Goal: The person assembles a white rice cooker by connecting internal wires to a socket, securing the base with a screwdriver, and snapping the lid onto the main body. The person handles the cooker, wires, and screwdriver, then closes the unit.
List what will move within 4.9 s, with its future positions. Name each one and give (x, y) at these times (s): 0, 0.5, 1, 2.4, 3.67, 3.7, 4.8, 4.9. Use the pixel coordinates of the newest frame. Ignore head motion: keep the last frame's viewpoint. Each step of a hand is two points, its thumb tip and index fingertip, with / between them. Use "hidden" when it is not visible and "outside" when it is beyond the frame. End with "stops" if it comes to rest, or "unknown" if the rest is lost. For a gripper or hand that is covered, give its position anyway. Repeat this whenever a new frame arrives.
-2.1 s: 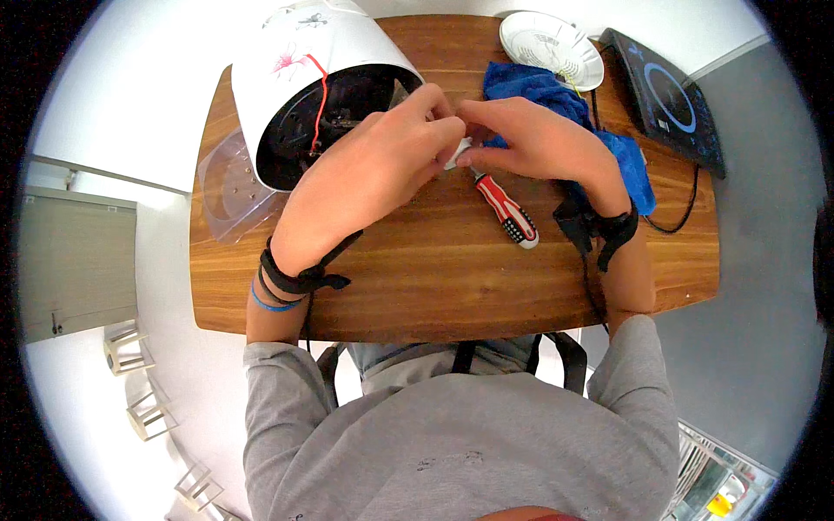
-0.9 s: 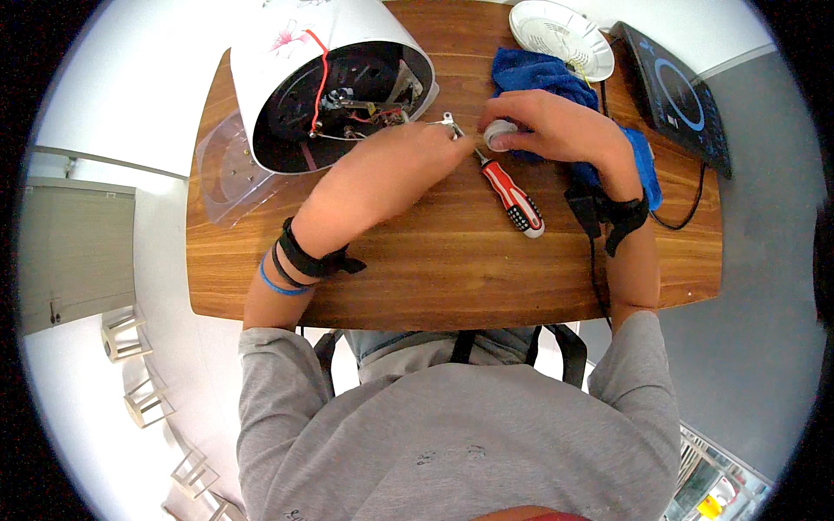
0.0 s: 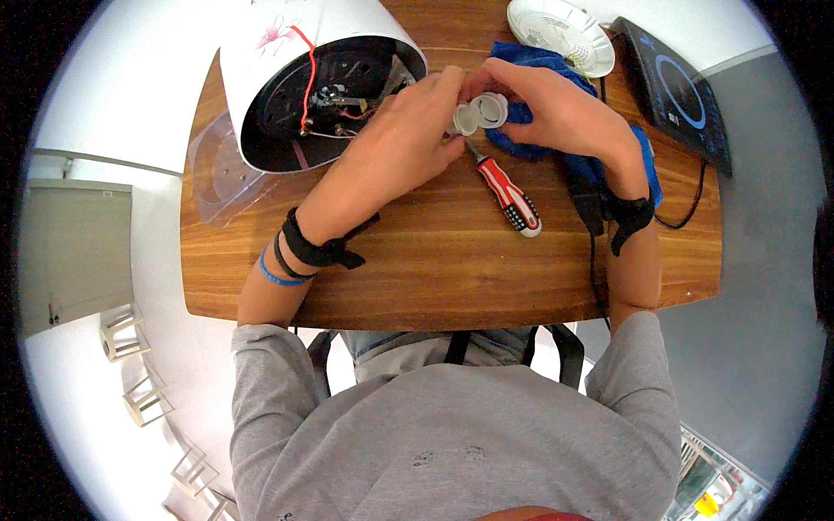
white plastic socket cap ring: (489, 111) (481, 111) (475, 96) (478, 81) (482, 73) (482, 73) (494, 70) (494, 73)
white plastic cylindrical socket body: (465, 120) (460, 110) (457, 96) (459, 85) (460, 78) (460, 78) (469, 68) (471, 66)
left hand: (461, 133)/(460, 95) (453, 125)/(453, 88) (445, 111)/(447, 69) (455, 104)/(468, 50) (461, 99)/(466, 53) (461, 100)/(466, 54) (473, 94)/(461, 39) (486, 97)/(471, 39)
right hand: (504, 125)/(471, 91) (486, 132)/(475, 87) (486, 120)/(465, 73) (483, 94)/(476, 61) (491, 87)/(476, 53) (491, 87)/(476, 53) (490, 97)/(483, 45) (493, 102)/(487, 45)

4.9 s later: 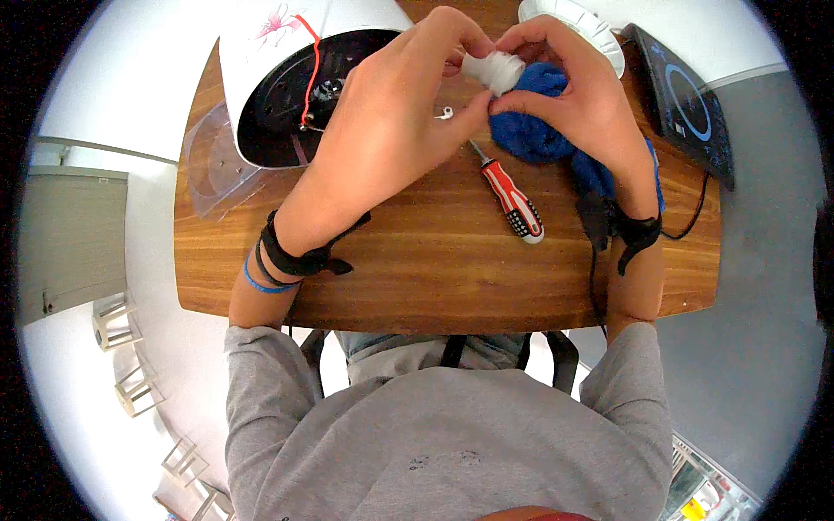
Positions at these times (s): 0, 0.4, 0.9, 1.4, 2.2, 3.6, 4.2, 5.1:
white plastic socket cap ring: (506, 74) (494, 88) (491, 96) (494, 88) (493, 68) (494, 76) (497, 86) (502, 84)
white plastic cylindrical socket body: (482, 66) (482, 68) (485, 74) (487, 68) (482, 52) (489, 52) (494, 61) (497, 57)
left hand: (497, 100)/(486, 39) (494, 103)/(488, 37) (477, 105)/(492, 46) (478, 109)/(499, 50) (483, 88)/(486, 32) (475, 92)/(494, 32) (458, 96)/(498, 45) (465, 94)/(503, 30)
right hand: (502, 104)/(500, 45) (503, 102)/(485, 27) (502, 113)/(490, 58) (508, 108)/(495, 50) (509, 84)/(483, 20) (504, 95)/(492, 29) (506, 113)/(504, 47) (512, 104)/(504, 39)

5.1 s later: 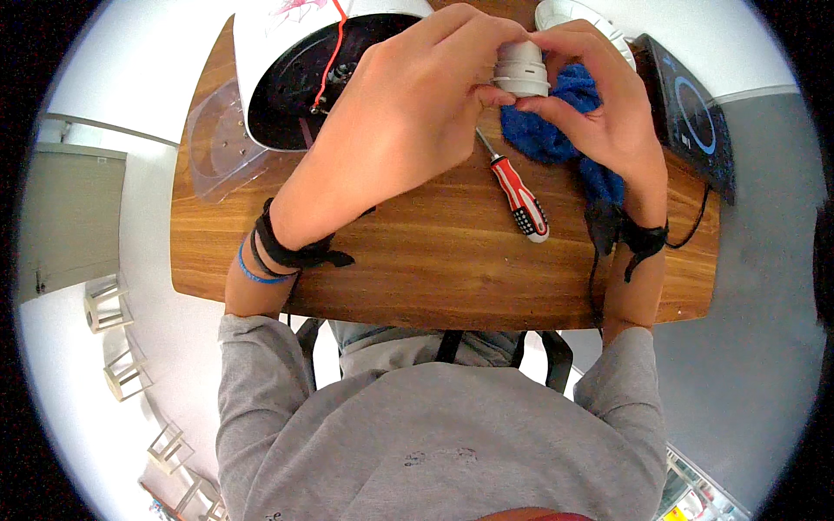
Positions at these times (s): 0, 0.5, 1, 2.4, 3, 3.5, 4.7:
white plastic socket cap ring: (523, 82) (522, 69) (538, 53) (537, 59) (535, 58) (534, 64) (541, 74)
white plastic cylindrical socket body: (520, 56) (497, 48) (502, 42) (507, 50) (499, 46) (501, 53) (507, 65)
left hand: (487, 89)/(531, 30) (490, 68)/(491, 32) (509, 64)/(515, 20) (500, 67)/(501, 26) (489, 65)/(499, 20) (492, 70)/(509, 26) (480, 76)/(512, 38)
right hand: (528, 103)/(527, 39) (529, 90)/(519, 24) (526, 88)/(530, 15) (526, 83)/(521, 30) (523, 83)/(525, 32) (520, 94)/(527, 40) (535, 103)/(535, 47)

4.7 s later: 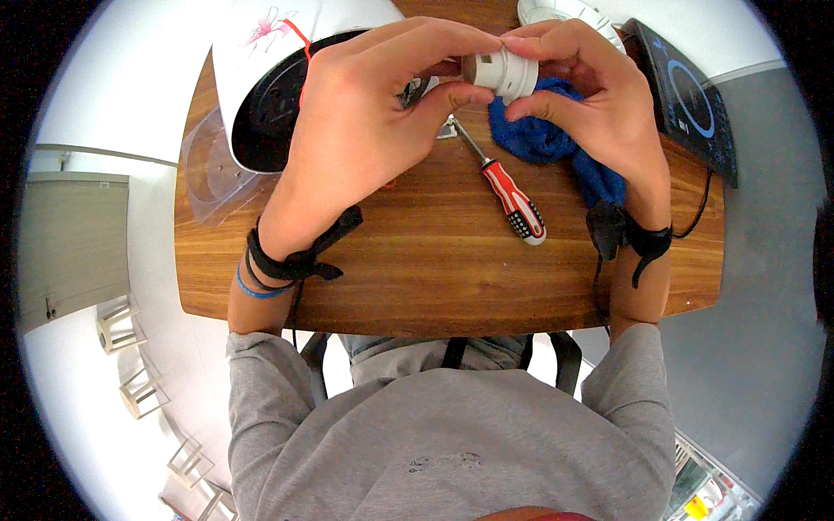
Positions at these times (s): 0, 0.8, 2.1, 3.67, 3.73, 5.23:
white plastic socket cap ring: (520, 74) (498, 85) (505, 83) (486, 67) stops
white plastic cylindrical socket body: (485, 69) (484, 58) (503, 53) (492, 39) (492, 38) (484, 46)
left hand: (457, 84)/(485, 41) (495, 107)/(489, 52) (459, 101)/(482, 51) (459, 80)/(480, 33) (458, 80)/(477, 34) (470, 81)/(484, 25)
right hand: (519, 104)/(512, 46) (499, 105)/(507, 35) (507, 114)/(521, 41) (498, 97)/(492, 14) stops

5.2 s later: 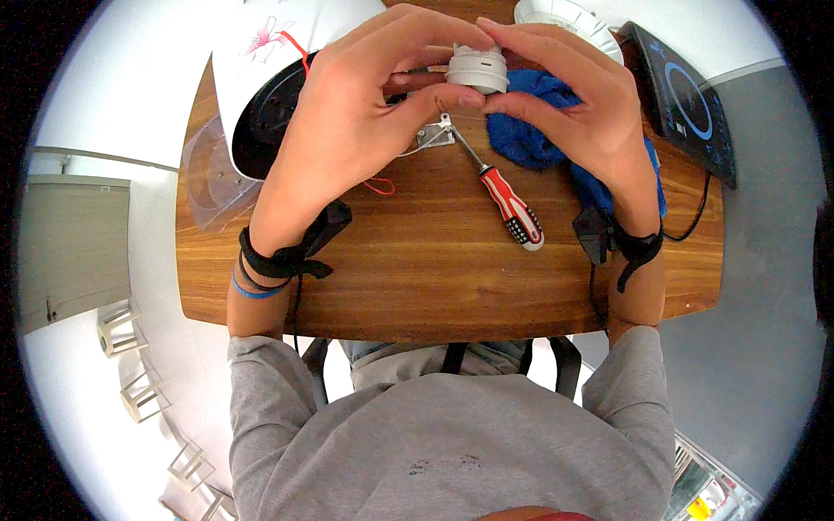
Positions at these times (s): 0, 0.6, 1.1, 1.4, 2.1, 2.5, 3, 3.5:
white plastic socket cap ring: (477, 78) (477, 86) (479, 88) (481, 91) (481, 83) (481, 90) (484, 99) (497, 101)
white plastic cylindrical socket body: (478, 56) (477, 60) (477, 61) (481, 63) (485, 54) (486, 61) (485, 69) (492, 70)
left hand: (465, 91)/(478, 36) (445, 96)/(470, 57) (465, 94)/(478, 27) (460, 99)/(475, 33) (466, 103)/(478, 20) (478, 132)/(483, 3) (488, 142)/(500, 6) (488, 123)/(496, 34)
right hand: (495, 102)/(482, 25) (492, 109)/(479, 34) (495, 112)/(485, 41) (499, 111)/(493, 46) (496, 97)/(494, 28) (485, 113)/(481, 38) (487, 113)/(474, 41) (501, 121)/(484, 46)

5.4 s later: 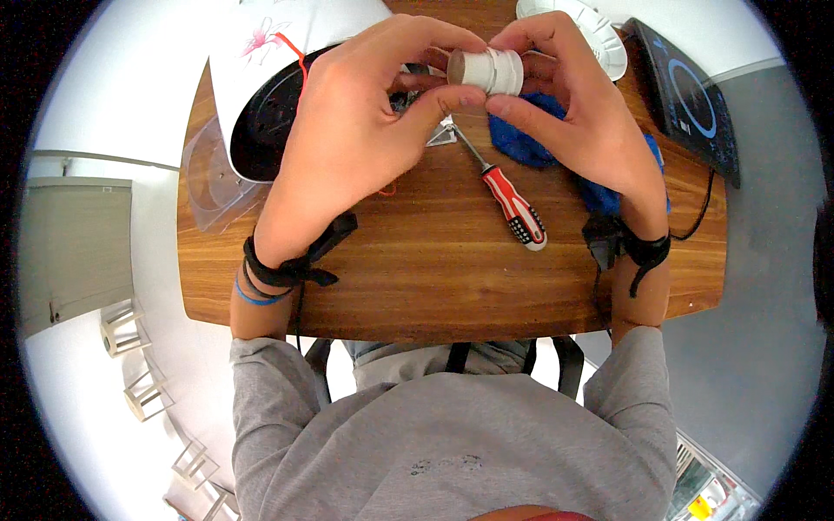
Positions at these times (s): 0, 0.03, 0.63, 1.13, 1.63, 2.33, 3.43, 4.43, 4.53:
white plastic socket cap ring: (508, 73) (509, 75) (517, 71) (515, 68) (515, 75) (516, 75) (504, 93) (515, 128) (515, 128)
white plastic cylindrical socket body: (472, 69) (471, 72) (465, 57) (478, 77) (482, 84) (485, 85) (477, 90) (499, 129) (499, 129)
white floral rice cooker body: (304, 77) (304, 77) (304, 77) (304, 77) (304, 77) (304, 77) (304, 77) (323, 73) (329, 69)
left hand: (454, 89)/(464, 46) (454, 90)/(464, 47) (465, 84)/(467, 32) (464, 100)/(478, 60) (457, 101)/(478, 62) (464, 97)/(480, 66) (469, 116)/(478, 67) (233, 91)/(223, 63) (241, 86)/(229, 53)
right hand: (489, 109)/(497, 48) (491, 112)/(499, 50) (513, 109)/(517, 36) (513, 84)/(499, 43) (512, 91)/(497, 51) (510, 82)/(501, 63) (501, 119)/(487, 65) (445, 87)/(439, 51) (435, 87)/(426, 51)

